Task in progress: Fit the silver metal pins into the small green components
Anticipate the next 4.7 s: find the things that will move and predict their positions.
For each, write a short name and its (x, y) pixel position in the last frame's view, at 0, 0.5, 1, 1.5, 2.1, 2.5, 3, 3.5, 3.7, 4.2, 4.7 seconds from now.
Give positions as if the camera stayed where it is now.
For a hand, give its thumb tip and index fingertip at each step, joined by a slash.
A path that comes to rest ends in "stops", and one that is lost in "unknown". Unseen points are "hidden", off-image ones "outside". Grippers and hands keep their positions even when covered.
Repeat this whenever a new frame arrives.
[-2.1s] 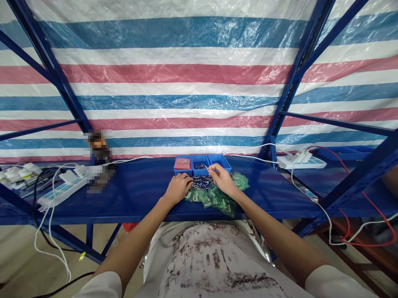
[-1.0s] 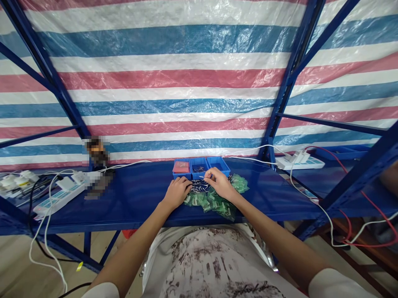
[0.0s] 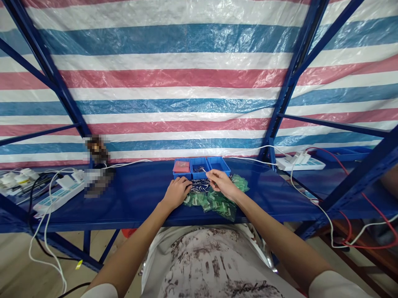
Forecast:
silver metal pin: (204, 171) (207, 171) hidden hidden (208, 175) (208, 175) (208, 178) (204, 179) (206, 177) (205, 177) (207, 173)
right hand: (205, 173)/(211, 180) (207, 172)/(207, 172) (207, 182)/(206, 184) (207, 181)/(208, 184) (208, 176)/(209, 176) (210, 175)/(213, 175) (211, 177)/(208, 180) (206, 179)/(203, 180) (208, 177)/(205, 178) stops

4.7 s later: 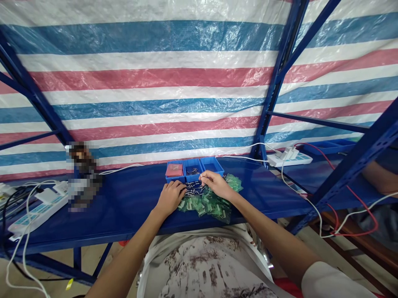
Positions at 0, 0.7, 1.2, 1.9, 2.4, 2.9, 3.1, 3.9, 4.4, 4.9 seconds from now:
right hand: (202, 177)/(201, 181) (203, 174)/(205, 180) (203, 176)/(203, 176) (203, 176)/(204, 176) (202, 177)/(204, 178) (204, 171)/(202, 175) (203, 172)/(204, 173) (203, 182)/(200, 181) (202, 185)/(202, 186) (201, 185)/(202, 188)

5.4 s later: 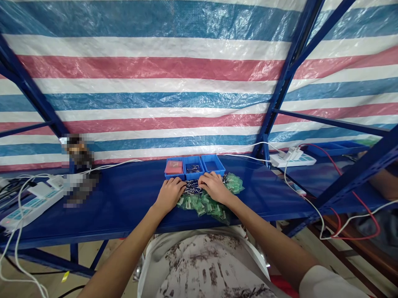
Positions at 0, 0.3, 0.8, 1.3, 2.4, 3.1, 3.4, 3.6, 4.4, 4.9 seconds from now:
silver metal pin: hidden hidden (199, 168) (199, 172) (212, 174) (220, 179) (224, 183) (223, 184) stops
left hand: (185, 186)/(186, 184) (185, 187)/(186, 185) (185, 186)/(186, 184) (185, 186)/(186, 184) (179, 183)/(182, 180) (169, 190)/(168, 201) (157, 187)/(156, 200) (156, 187)/(155, 201) (158, 190)/(156, 205) (156, 191)/(155, 206)
right hand: (200, 183)/(201, 187) (203, 175)/(201, 177) (204, 173)/(198, 168) (202, 174)/(202, 176) (214, 176)/(213, 182) (223, 182)/(220, 186) (228, 180)/(225, 185) (226, 181)/(225, 187) (224, 183)/(224, 190) (224, 183)/(223, 190)

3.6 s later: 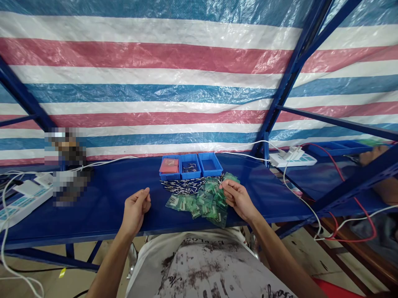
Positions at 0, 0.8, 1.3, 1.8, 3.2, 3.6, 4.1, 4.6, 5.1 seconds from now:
silver metal pin: (220, 185) (218, 185) (217, 185) (214, 178) (202, 169) (201, 171) (198, 173) (196, 170) hidden
left hand: (149, 188)/(148, 202) (151, 191)/(149, 207) (149, 192)/(148, 208) (165, 186)/(163, 198) (178, 183)/(182, 174) (178, 184)/(182, 176) (179, 186)/(183, 183) (178, 184)/(181, 183) (184, 196)/(177, 196)
right hand: (223, 183)/(222, 189) (221, 184)/(220, 191) (221, 184)/(219, 192) (215, 177)/(215, 183) (205, 170)/(202, 172) (203, 171)/(200, 175) (198, 175)/(200, 177) (200, 166)/(199, 173) (185, 210)/(188, 197)

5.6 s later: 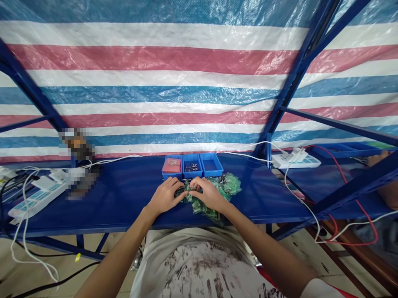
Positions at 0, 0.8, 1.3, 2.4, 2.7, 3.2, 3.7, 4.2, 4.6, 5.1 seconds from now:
small green plastic packet: (188, 190) (191, 183) stops
left hand: (186, 193)/(185, 188) (186, 190)/(189, 180) (184, 184)/(187, 183) (185, 185)/(187, 174) (185, 185)/(187, 174) (187, 183)/(187, 183) (186, 182)/(184, 187) (187, 184)/(187, 186) (185, 183)/(190, 184) (187, 185)/(187, 188)
right hand: (190, 190)/(191, 191) (196, 179)/(198, 177) (194, 183)/(194, 185) (193, 183)/(193, 185) (192, 186)/(194, 189) (193, 182)/(197, 186) (193, 183)/(200, 189) (192, 184)/(194, 188) (194, 182)/(199, 188) (193, 183)/(198, 189)

